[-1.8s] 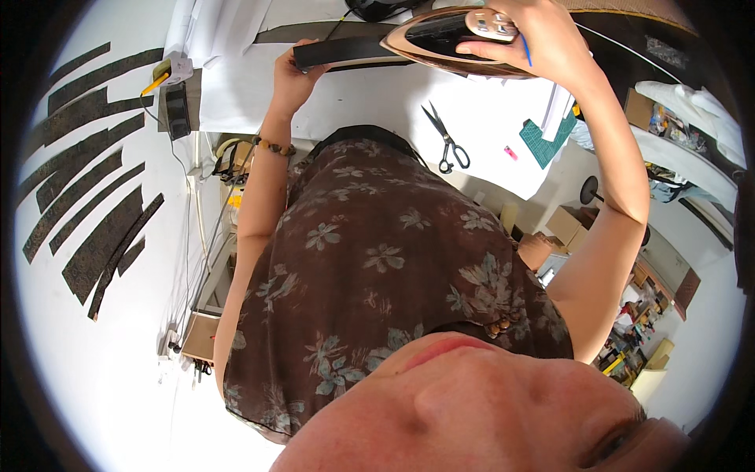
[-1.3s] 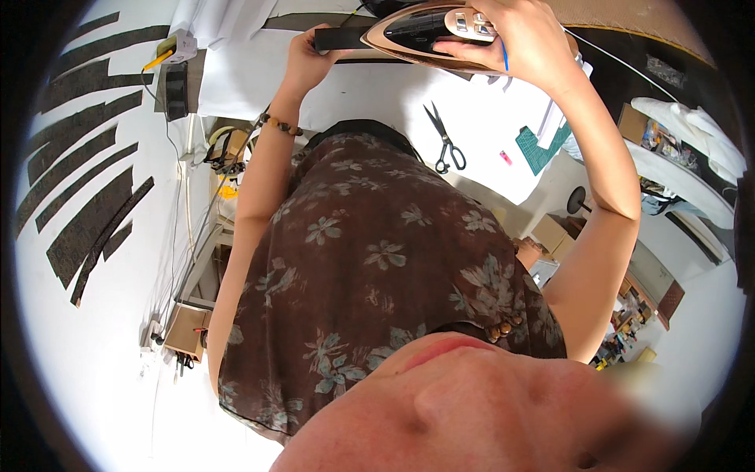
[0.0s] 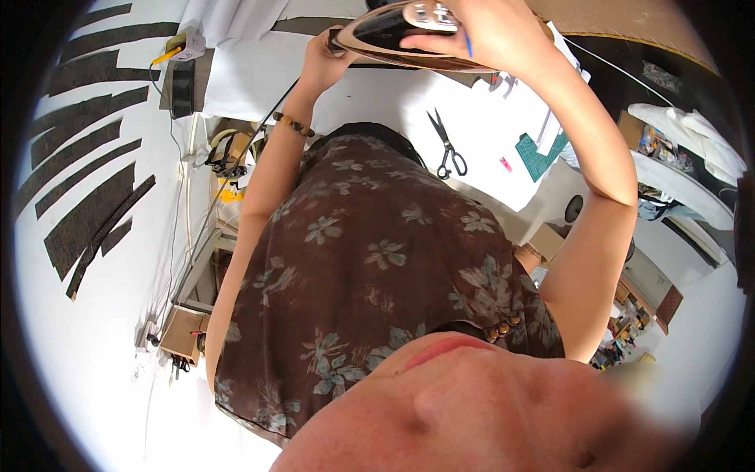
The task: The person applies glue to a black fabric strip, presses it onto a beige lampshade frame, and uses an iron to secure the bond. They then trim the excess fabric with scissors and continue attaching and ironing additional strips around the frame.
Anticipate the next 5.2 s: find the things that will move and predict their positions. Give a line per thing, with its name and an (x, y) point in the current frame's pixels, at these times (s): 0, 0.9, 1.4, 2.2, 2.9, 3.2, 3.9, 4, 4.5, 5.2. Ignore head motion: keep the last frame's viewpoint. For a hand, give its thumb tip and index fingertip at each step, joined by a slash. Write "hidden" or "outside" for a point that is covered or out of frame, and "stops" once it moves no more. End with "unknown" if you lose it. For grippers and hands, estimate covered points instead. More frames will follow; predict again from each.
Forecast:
black and copper iron: (403, 37) (493, 50) (495, 50) (510, 48) (501, 52) (496, 51) (503, 54) (507, 56) (509, 60) (523, 63)
beige lampshade with black trim: (344, 50) (377, 46) stops
right hand: (413, 45)/(444, 10) (489, 57)/(516, 34) (491, 55)/(517, 33) (485, 35)/(510, 22) (477, 47)/(498, 26) (476, 48)/(498, 28) (481, 49)/(497, 26) (489, 51)/(504, 28) (491, 52)/(513, 34) (491, 46)/(519, 32)

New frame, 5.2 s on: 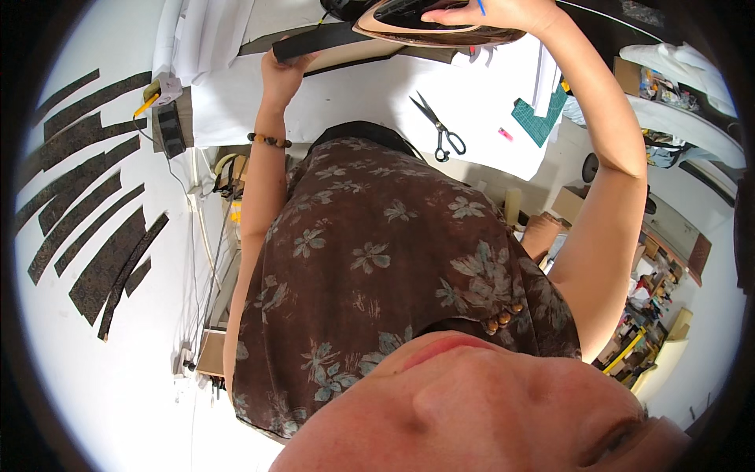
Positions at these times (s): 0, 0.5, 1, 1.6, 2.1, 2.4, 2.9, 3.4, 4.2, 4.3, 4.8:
black and copper iron: (427, 20) outside outside outside stops
beige lampshade with black trim: (334, 46) (347, 55) (336, 67) (329, 61) (326, 36) (344, 13) outside outside outside outside outside
large black scissors: (439, 126) (439, 126) (439, 126) (439, 126) (440, 131) (437, 126) (437, 120) (617, 112) (678, 159) (680, 162) (695, 195)
left hand: (318, 51)/(313, 48) (302, 74)/(292, 74) (291, 85)/(281, 69) (286, 83)/(279, 76) (272, 66)/(260, 53) (287, 49)/(269, 40) (254, 40)/(238, 51) (221, 38)/(172, 69) (226, 36)/(182, 60) (224, 36)/(182, 59) (222, 42)/(177, 68)
right hand: (436, 16)/outside outside outside (424, 34)/(421, 14) (447, 156)/(454, 142) (437, 157)/(445, 141) (427, 143)/(442, 137) (472, 109)/(514, 71) (481, 94)/(537, 68) (479, 94)/(535, 68) (464, 99)/(528, 70)

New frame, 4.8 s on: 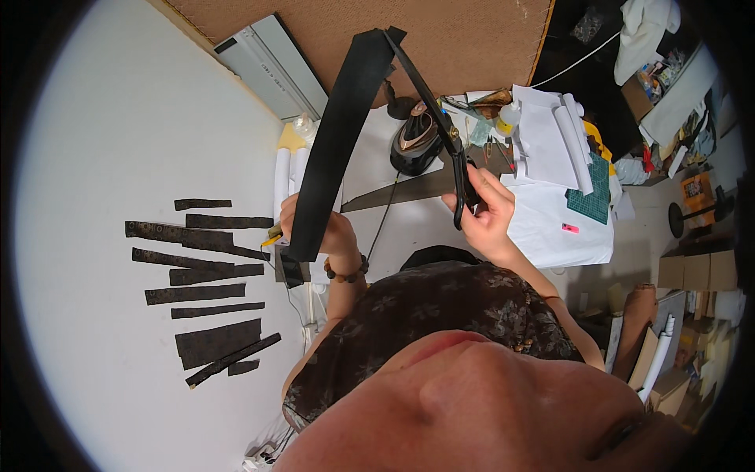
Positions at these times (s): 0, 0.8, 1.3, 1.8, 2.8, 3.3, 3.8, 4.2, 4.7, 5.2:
beige lampshade with black trim: (339, 137) (341, 139) (407, 199) (409, 190) (400, 159) (388, 160) (392, 165) (384, 164) (386, 164) (388, 160)
large black scissors: (449, 135) (478, 127) (502, 222) stops
left hand: (317, 193)/(298, 201) (319, 194)/(304, 198) (374, 211)/(366, 203) (369, 202)/(359, 191) (347, 189)/(348, 178) (358, 195)/(346, 181) (365, 201)/(351, 189) (358, 205)/(344, 194) (357, 204)/(342, 193) (359, 203)/(342, 188)
right hand: (442, 198)/(459, 160) (468, 185)/(486, 161) (504, 248)/(513, 238) (479, 193)/(484, 177) (463, 176)/(463, 167) (486, 113)/(471, 105) (434, 72)/(429, 84) (436, 79)/(439, 93) (439, 89)/(437, 93) (435, 78)/(433, 83)

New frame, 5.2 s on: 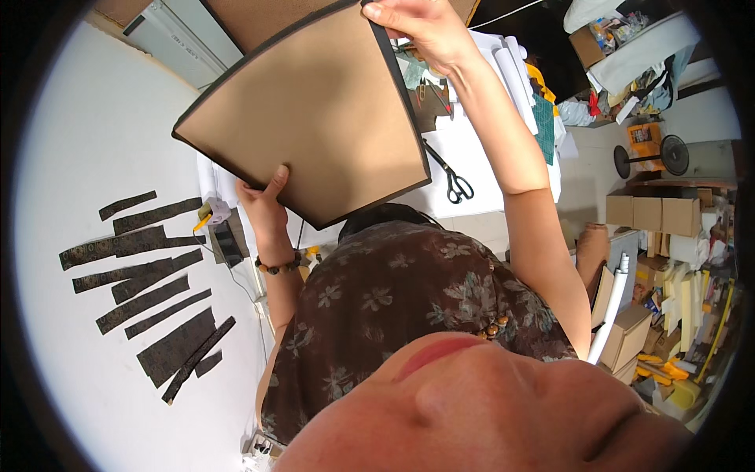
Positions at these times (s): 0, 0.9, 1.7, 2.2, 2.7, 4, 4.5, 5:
beige lampshade with black trim: (311, 116) (312, 110) (307, 119) (309, 125) (321, 132) (265, 133) (277, 131) (301, 154)
left hand: (284, 168)/(263, 154) (280, 168)/(262, 157) (273, 161)/(257, 151) (268, 159)/(254, 149) (234, 141)/(237, 127) (270, 207)/(266, 190) (272, 193)/(269, 177) (263, 191)/(264, 177)
right hand: (366, 15)/(363, 23) (381, 66)/(368, 66) (381, 72)/(366, 81) (397, 103)/(374, 94) (389, 95)/(375, 82) (322, 136)/(312, 120) (345, 135)/(331, 126) (347, 87)/(330, 87)

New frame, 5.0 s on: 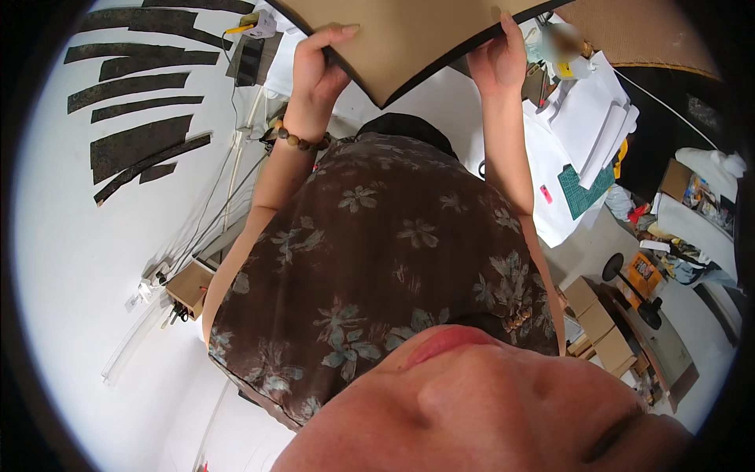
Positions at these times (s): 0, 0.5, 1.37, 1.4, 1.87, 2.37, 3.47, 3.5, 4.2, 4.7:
beige lampshade with black trim: (407, 28) (394, 16) (414, 1) (416, 0) (486, 8) (456, 16) (297, 33) (280, 42) (153, 176) (179, 128)
large black scissors: (483, 169) (483, 169) (483, 169) (483, 169) (494, 156) (499, 151) (489, 178) stops
left hand: (336, 32)/(350, 20) (342, 21)/(349, 4) outside outside outside outside (253, 43)/(218, 36) (240, 50)/(205, 45) (127, 190)/(107, 207) (158, 158)/(132, 168)
right hand: (505, 15)/(488, 0) (508, 18)/(493, 3) (547, 20)/(538, 6) (549, 22)/(538, 12) (511, 40)/(514, 21) (482, 169)/(495, 163) (504, 102)/(500, 106) (495, 96)/(491, 100) (254, 124)/(252, 120) (333, 79)/(332, 78)

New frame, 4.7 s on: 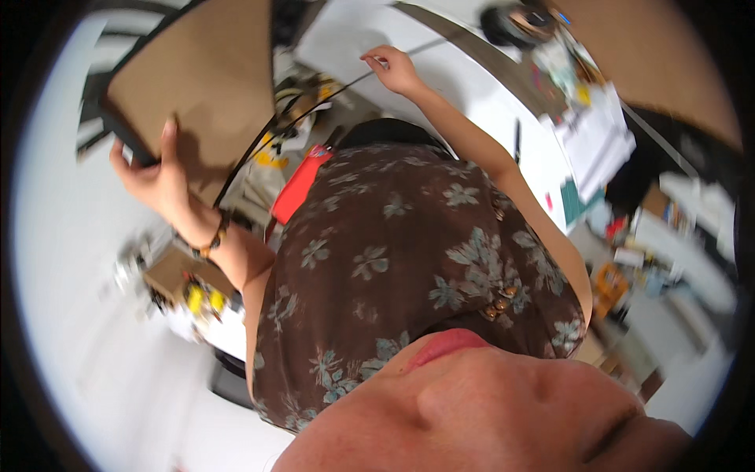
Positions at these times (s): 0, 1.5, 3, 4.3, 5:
beige lampshade with black trim: (201, 85) (412, 10) outside (448, 8) outside
large black scissors: (518, 139) (476, 57) (463, 62) outside (472, 62)
left hand: (169, 119)/(131, 130) (370, 7)/outside (335, 7)/outside (421, 2)/outside outside
right hand: (367, 63)/(365, 61) (507, 130)/(457, 91) (472, 131)/(459, 100) (490, 2)/outside (473, 124)/(469, 98)

